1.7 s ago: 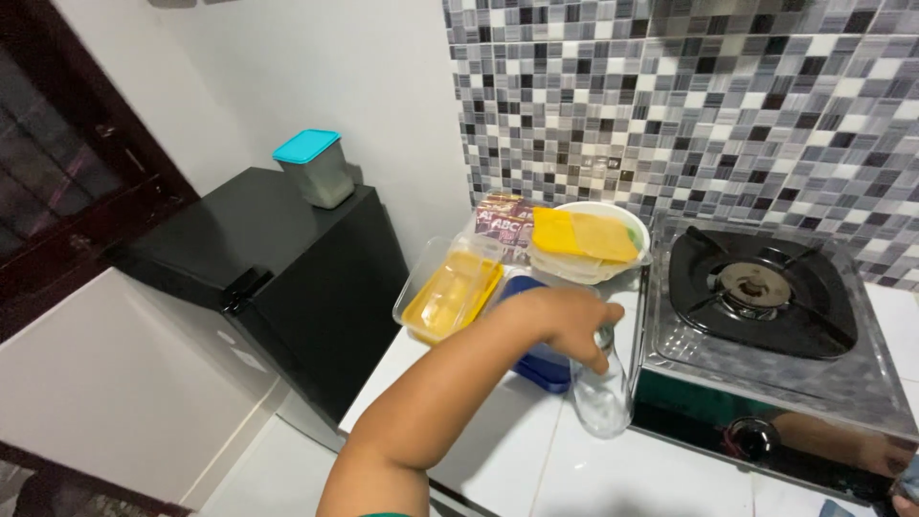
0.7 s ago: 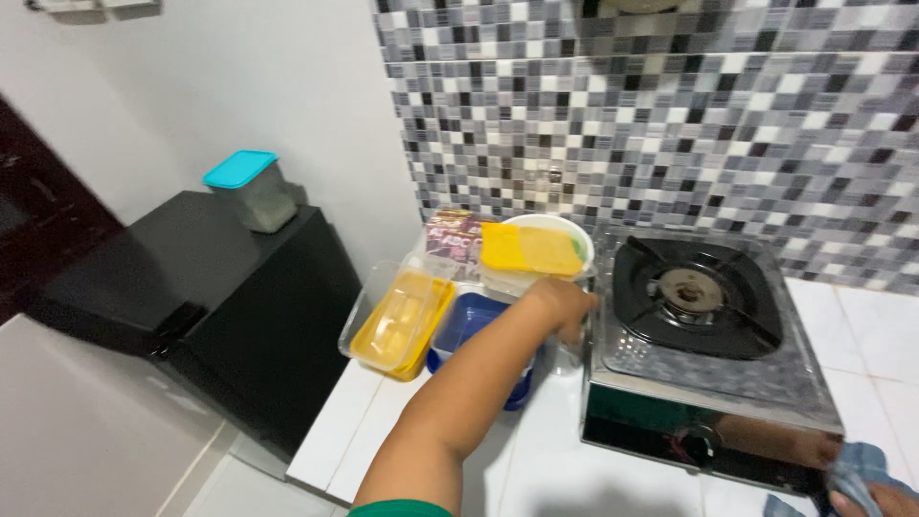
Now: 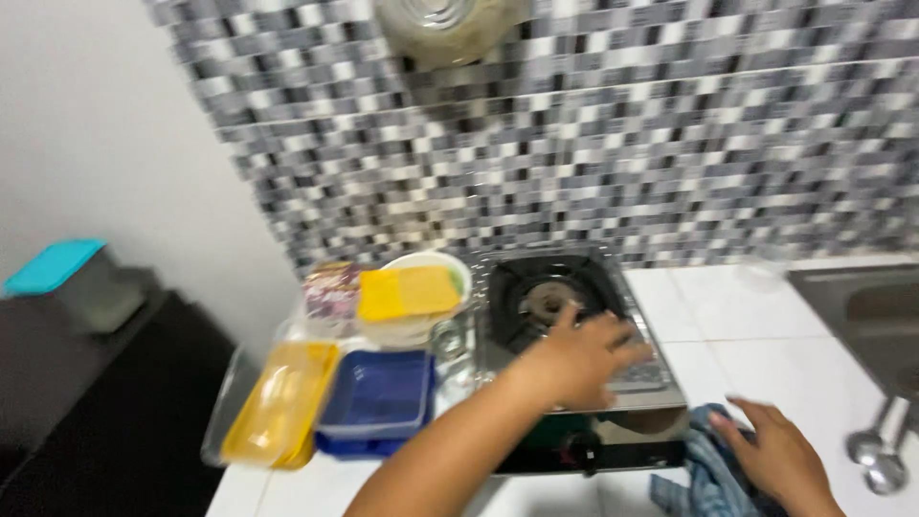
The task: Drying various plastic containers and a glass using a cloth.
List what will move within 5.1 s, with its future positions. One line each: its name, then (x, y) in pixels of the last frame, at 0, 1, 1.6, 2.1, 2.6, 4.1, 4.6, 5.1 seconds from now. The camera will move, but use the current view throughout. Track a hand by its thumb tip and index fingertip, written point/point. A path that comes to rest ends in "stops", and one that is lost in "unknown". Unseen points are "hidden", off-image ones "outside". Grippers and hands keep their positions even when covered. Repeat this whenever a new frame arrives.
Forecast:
clear plastic cup: (773, 261) (784, 242) (842, 289) (725, 366) (676, 389) (709, 441) (691, 451) (695, 463)
light blue cloth: (714, 471) hidden (747, 395) (747, 395) (733, 474) (721, 516) outside outside
left hand: (600, 402)/(642, 345) (661, 348)/(677, 330) (666, 371)/(689, 345) (705, 392)/(678, 352) (649, 390)/(639, 354) (675, 432)/(696, 391) (673, 471)/(682, 413) (669, 504)/(690, 424)
right hand: (713, 423)/(732, 403) (741, 281)/(770, 247) (833, 297)/(876, 266) (726, 400)/(755, 393) (757, 447)/(758, 443) (691, 459)/(693, 459) (698, 475)/(687, 463) (690, 496)/(680, 477)

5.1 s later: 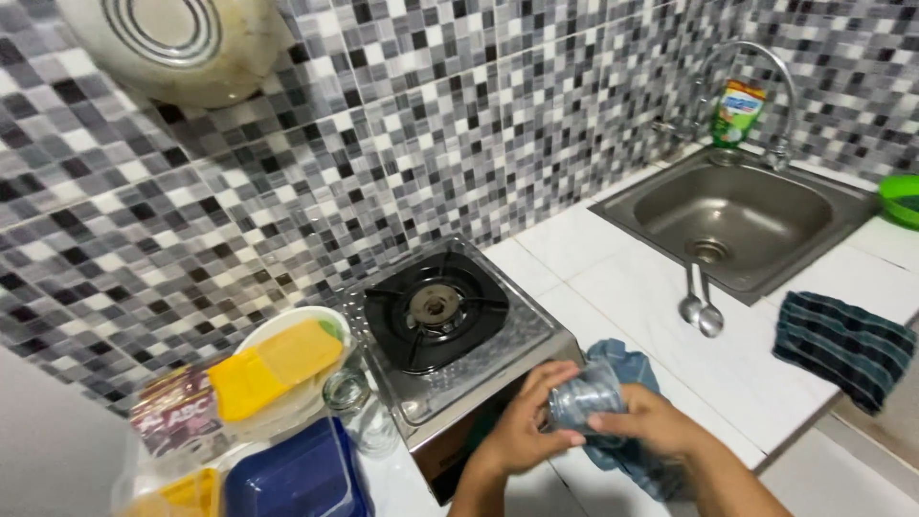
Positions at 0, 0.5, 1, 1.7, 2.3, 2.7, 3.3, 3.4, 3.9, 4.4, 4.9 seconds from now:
clear plastic cup: (586, 399) (610, 433) (602, 410) (605, 408) (567, 390) (589, 381) (599, 393) (600, 394) (581, 380) (574, 392) (588, 390)
light blue cloth: (632, 424) (641, 447) (624, 427) (635, 442) (638, 421) (640, 431) (635, 428) (635, 429) (624, 439) (613, 399) (617, 406)
left hand: (583, 443)/(572, 369) (568, 446)/(576, 428) (610, 450)/(615, 429) (602, 448)/(624, 425) (583, 417)/(586, 359) (542, 383)/(581, 376) (568, 390)/(577, 368) (577, 393)/(575, 373) (547, 376)/(558, 349) (539, 376)/(558, 372) (561, 392)/(573, 366)
right hand: (594, 427)/(582, 416) (622, 418)/(630, 419) (608, 411)/(593, 374) (607, 378)/(618, 402) (607, 396)/(611, 378) (618, 398)/(602, 397) (636, 358)/(638, 361) (637, 354)/(638, 366) (625, 371)/(617, 382) (563, 467)/(550, 400) (587, 435)/(579, 404)

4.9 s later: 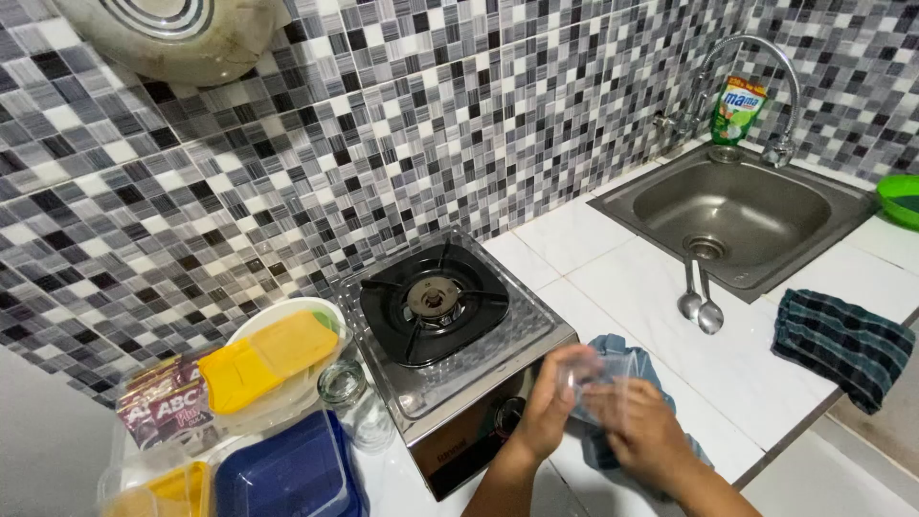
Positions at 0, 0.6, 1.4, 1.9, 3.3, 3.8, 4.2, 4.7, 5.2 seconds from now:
clear plastic cup: (600, 385) (615, 396) (606, 375) (586, 346) (582, 349) (557, 356) (553, 358) (571, 371) (600, 371)
light blue cloth: (632, 402) (621, 418) (639, 424) (638, 417) (626, 409) (623, 427) (647, 378) (605, 460) (623, 435)
left hand: (575, 388)/(586, 361) (603, 405)/(604, 368) (596, 400)/(583, 352) (591, 384)/(550, 321) (582, 372)/(552, 326) (508, 352)/(528, 316) (505, 349)/(525, 321) (548, 371)/(550, 342) (549, 366)/(581, 347)
right hand: (597, 432)/(589, 400) (615, 413)/(601, 395) (652, 386)/(658, 380) (694, 452)/(696, 420) (689, 331)/(699, 320) (644, 471)/(676, 470) (693, 354)/(683, 345) (566, 442)/(555, 369) (631, 371)/(613, 365)

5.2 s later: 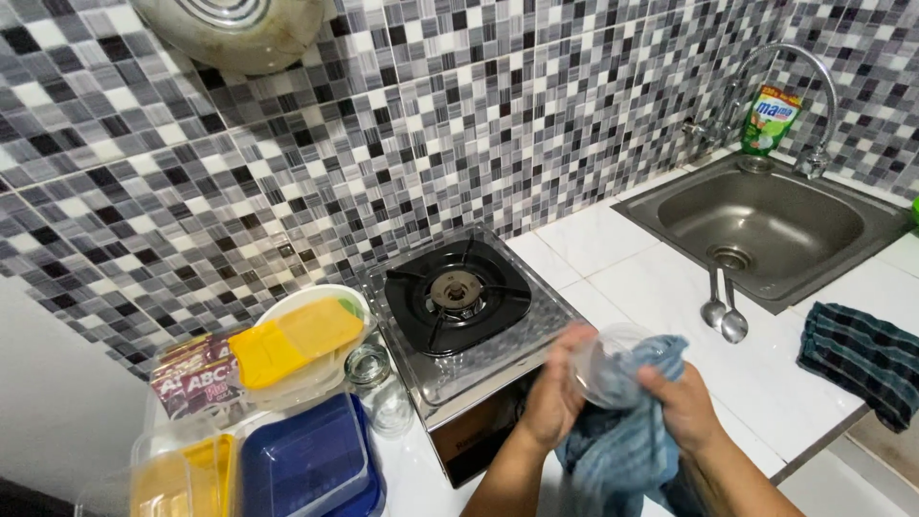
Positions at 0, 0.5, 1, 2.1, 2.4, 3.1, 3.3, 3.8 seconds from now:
clear plastic cup: (609, 369) (599, 339) (608, 367) (603, 392) (468, 332) (341, 440) (330, 447) (330, 447)
light blue cloth: (629, 431) (636, 422) (612, 424) (611, 427) (615, 425) (610, 443) (630, 438) (630, 438)
metal spoon: (732, 316) (732, 316) (732, 316) (732, 316) (732, 316) (732, 316) (732, 316) (752, 318)
left hand: (560, 362)/(592, 346) (578, 353)/(582, 342) (594, 374)/(606, 353) (564, 371)/(584, 383) (484, 366)/(475, 356) (367, 451)/(356, 420) (440, 430)/(437, 402) (573, 431)/(574, 413)
right hand: (640, 373)/(622, 367) (658, 371)/(650, 346) (606, 348)/(616, 345) (614, 339)/(591, 356) (627, 343)/(641, 333) (617, 370)/(621, 359) (664, 349)/(674, 337) (717, 349)/(747, 339)

